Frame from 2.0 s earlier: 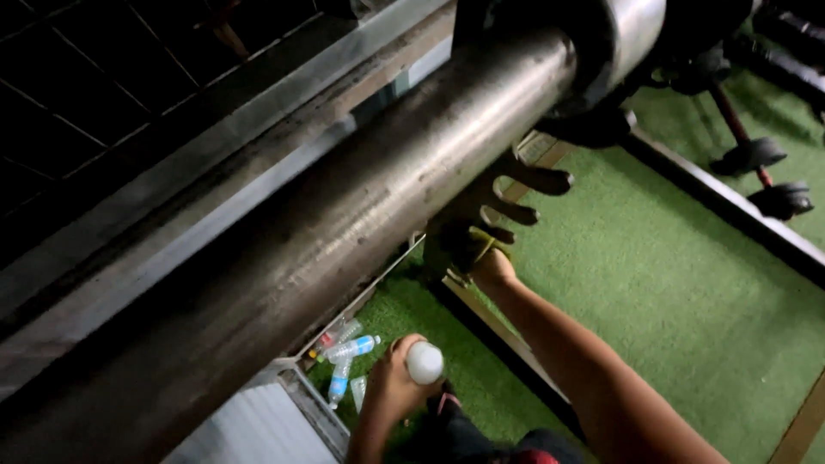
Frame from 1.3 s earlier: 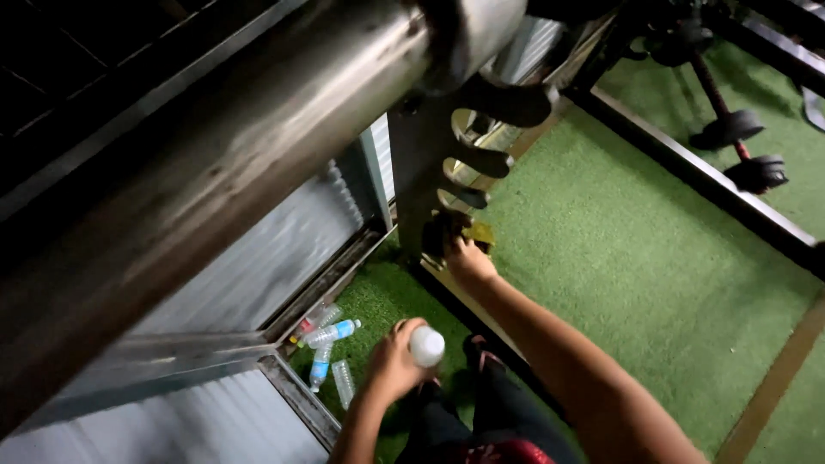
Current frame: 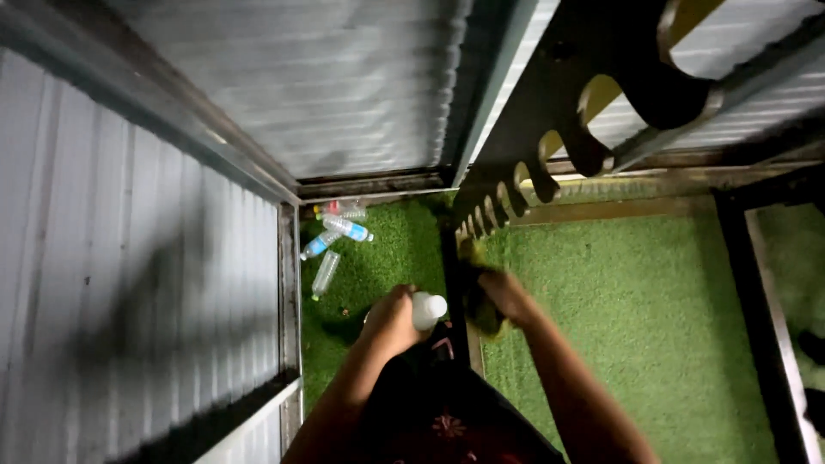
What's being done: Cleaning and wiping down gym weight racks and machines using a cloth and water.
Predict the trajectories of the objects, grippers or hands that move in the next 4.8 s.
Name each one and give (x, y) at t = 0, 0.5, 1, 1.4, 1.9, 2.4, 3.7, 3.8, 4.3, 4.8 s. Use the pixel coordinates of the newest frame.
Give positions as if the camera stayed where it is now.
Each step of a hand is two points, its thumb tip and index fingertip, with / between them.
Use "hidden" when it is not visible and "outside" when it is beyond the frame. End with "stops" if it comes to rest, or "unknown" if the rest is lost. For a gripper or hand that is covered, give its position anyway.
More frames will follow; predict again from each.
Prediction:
clear water bottle with white cap and blue label: (410, 312) (374, 342) (431, 324) (427, 324) (419, 328) (438, 315) (417, 328) (412, 334) (393, 352) (394, 343)
olive green cloth: (480, 294) (438, 297) (505, 250) (481, 229) (478, 250) (481, 296) (484, 299) (497, 286) (484, 235) (479, 241)
left hand: (429, 331)/(418, 290) (419, 328)/(415, 322) (448, 343)/(432, 301) (443, 336)/(430, 305) (437, 337)/(425, 311) (451, 334)/(442, 300) (432, 339)/(414, 318) (426, 348)/(410, 327) (406, 360)/(394, 335) (407, 354)/(397, 329)
right hand: (483, 277)/(478, 278) (455, 314)/(440, 315) (503, 230)/(505, 222) (471, 227)/(484, 219) (482, 219)/(485, 210) (494, 292)/(487, 295) (483, 292)/(480, 286) (496, 282)/(498, 276) (474, 234)/(484, 225) (478, 247)/(488, 236)

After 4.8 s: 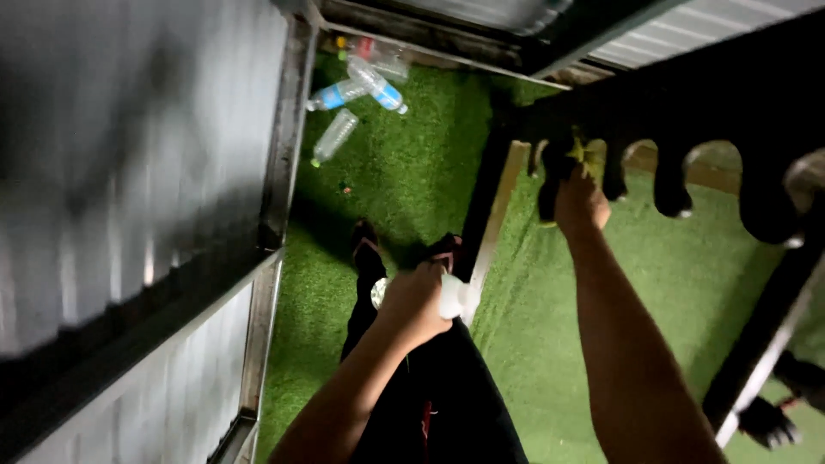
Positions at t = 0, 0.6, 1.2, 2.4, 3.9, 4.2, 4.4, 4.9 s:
clear water bottle with white cap and blue label: (433, 295) (375, 282) (429, 253) (383, 236) (374, 257) (362, 265) (438, 282) (650, 428)
olive green cloth: (565, 174) (447, 251) (549, 157) (449, 221) (454, 240) (467, 260) (504, 292) hidden
left hand: (447, 315)/(441, 279) (420, 268)/(411, 258) (437, 270)/(440, 245) (423, 234)/(419, 231) (418, 268)/(419, 251) (412, 282)/(414, 264) (428, 314)/(439, 266) outside/(697, 414)
right hand: (561, 183)/(578, 171) (474, 277)/(453, 266) (534, 170)/(548, 156) (471, 236)/(457, 214) (463, 254)/(456, 236) (464, 272)/(445, 254) (502, 302)/(485, 274) outside

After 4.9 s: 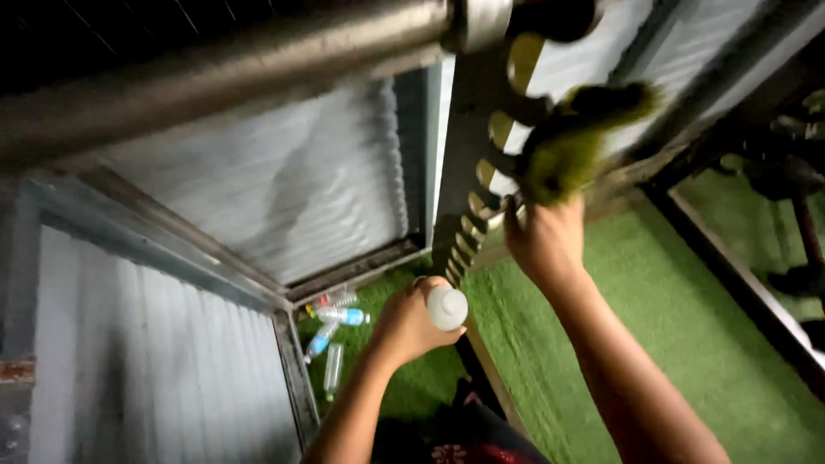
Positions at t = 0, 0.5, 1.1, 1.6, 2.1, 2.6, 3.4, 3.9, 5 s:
clear water bottle with white cap and blue label: (441, 308) (435, 200) (421, 119) (403, 123) (399, 130) (402, 132) (412, 128) stops
olive green cloth: (574, 142) (498, 133) (505, 134) (545, 171) (551, 70) (563, 103) (651, 14) outside (565, 95)
left hand: (462, 330)/(448, 293) (471, 230)/(436, 171) (452, 133)/(412, 54) (430, 152)/(414, 68) (422, 166)/(415, 70) (433, 157)/(417, 68) (443, 160)/(420, 69) (439, 164)/(419, 71) (434, 160)/(417, 70)
right hand: (508, 205)/(509, 171) (468, 134)/(466, 111) (476, 144)/(487, 151) (533, 177)/(529, 161) (495, 146)/(508, 108) (502, 106)/(507, 112) (615, 44)/outside (550, 8)/(580, 12) (521, 87)/(533, 87)

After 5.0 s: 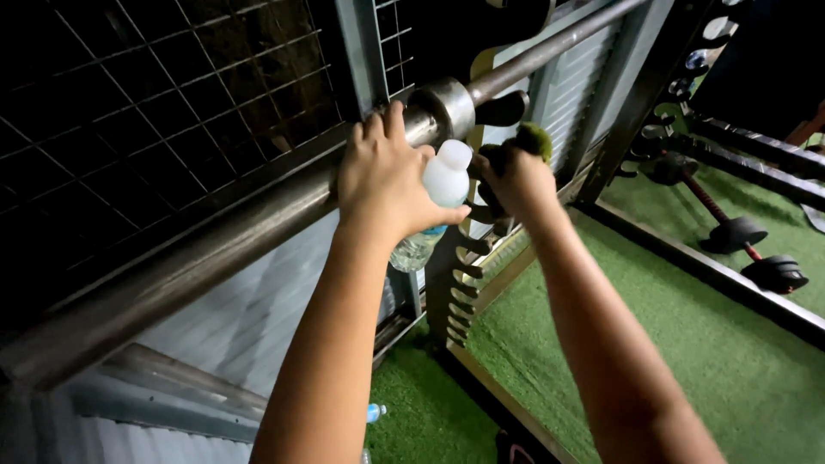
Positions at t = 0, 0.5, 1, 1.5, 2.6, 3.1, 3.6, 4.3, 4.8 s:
clear water bottle with white cap and blue label: (433, 204) (438, 206) (443, 202) (453, 184) (463, 177) (463, 180) (464, 182) (465, 177) (395, 269)
olive green cloth: (518, 155) (510, 174) (541, 241) (591, 122) outside (513, 13) outside (474, 2) (479, 27)
left hand: (459, 222)/(425, 165) (465, 217)/(433, 164) (471, 211)/(425, 162) (483, 198)/(432, 146) (491, 199)/(461, 131) (493, 201)/(461, 129) (492, 205)/(456, 131) (492, 205)/(470, 131) (428, 296)/(365, 150)
right hand: (486, 158)/(492, 155) (513, 153)/(500, 160) (546, 242)/(521, 200) (614, 137)/(593, 78) (497, 37)/(483, 21) (479, 76)/(470, 52) (472, 76)/(474, 70) (451, 85)/(408, 42) (475, 100)/(424, 19)

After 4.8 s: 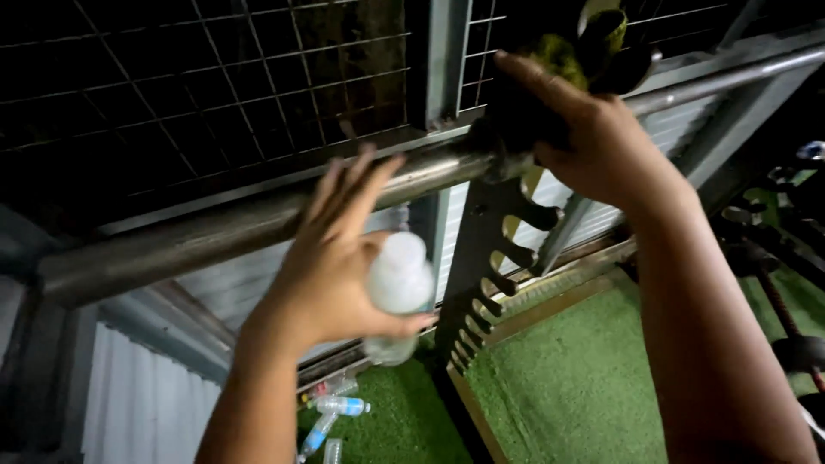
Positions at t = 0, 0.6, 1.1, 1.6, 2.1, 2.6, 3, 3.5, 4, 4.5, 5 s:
clear water bottle with white cap and blue label: (397, 296) (322, 297) (323, 289) (316, 302) (242, 408) (252, 377) (403, 292) (430, 257) (435, 262) (468, 344) (587, 398)
olive green cloth: (557, 75) (383, 151) (382, 158) (469, 147) (274, 178) (240, 200) (478, 145) (481, 132) (505, 137) (549, 417) (699, 405)
left hand: (424, 333)/(403, 170) (351, 306)/(295, 203) (346, 306)/(296, 248) (340, 321)/(300, 281) (276, 416)/(218, 384) (289, 388)/(228, 358) (430, 316)/(389, 268) (451, 272)/(412, 221) (452, 286)/(421, 229) (476, 368)/(473, 325) (593, 426)/(594, 382)
right hand: (532, 146)/(500, 54) (353, 204)/(320, 141) (356, 190)/(330, 141) (434, 148)/(423, 110) (182, 219)/(167, 177) (247, 271)/(199, 213) (507, 182)/(495, 151) (453, 122)/(465, 105) (481, 171)/(489, 145) (546, 360)/(544, 345) (750, 407)/(732, 360)

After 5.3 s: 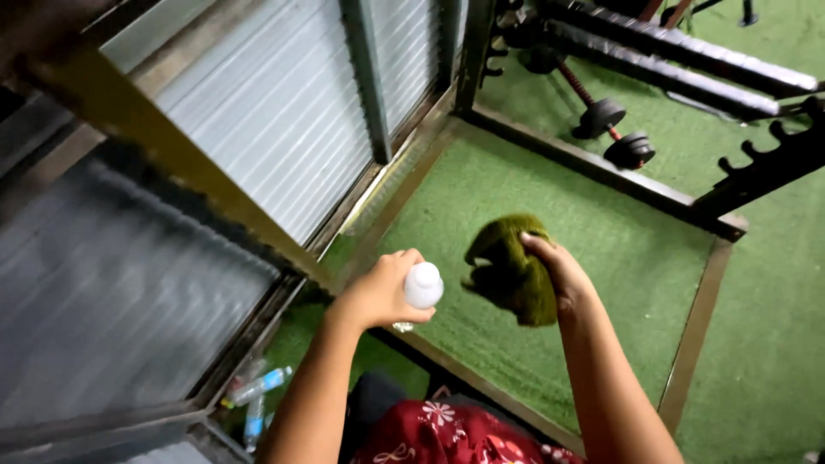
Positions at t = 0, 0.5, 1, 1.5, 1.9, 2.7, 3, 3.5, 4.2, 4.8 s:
clear water bottle with white cap and blue label: (418, 291) (479, 266) (500, 205) (470, 108) (428, 74) (390, 74) (313, 58) (143, 73) (164, 91) (172, 97)
olive green cloth: (513, 268) (529, 256) (529, 195) (488, 55) (447, 21) (410, 30) outside outside outside (207, 4)
left hand: (430, 311)/(419, 272) (493, 284)/(483, 248) (504, 220)/(499, 201) (481, 119)/(481, 107) (447, 80)/(435, 56) (416, 81)/(382, 68) (342, 48)/(289, 40) (175, 65)/(67, 21) (201, 87)/(99, 23) (206, 94)/(130, 36)
right hand: (524, 236)/(509, 235) (560, 228)/(525, 227) (546, 174)/(521, 172) (489, 84)/(489, 52) (451, 28)/outside outside/(379, 30) outside outside outside outside

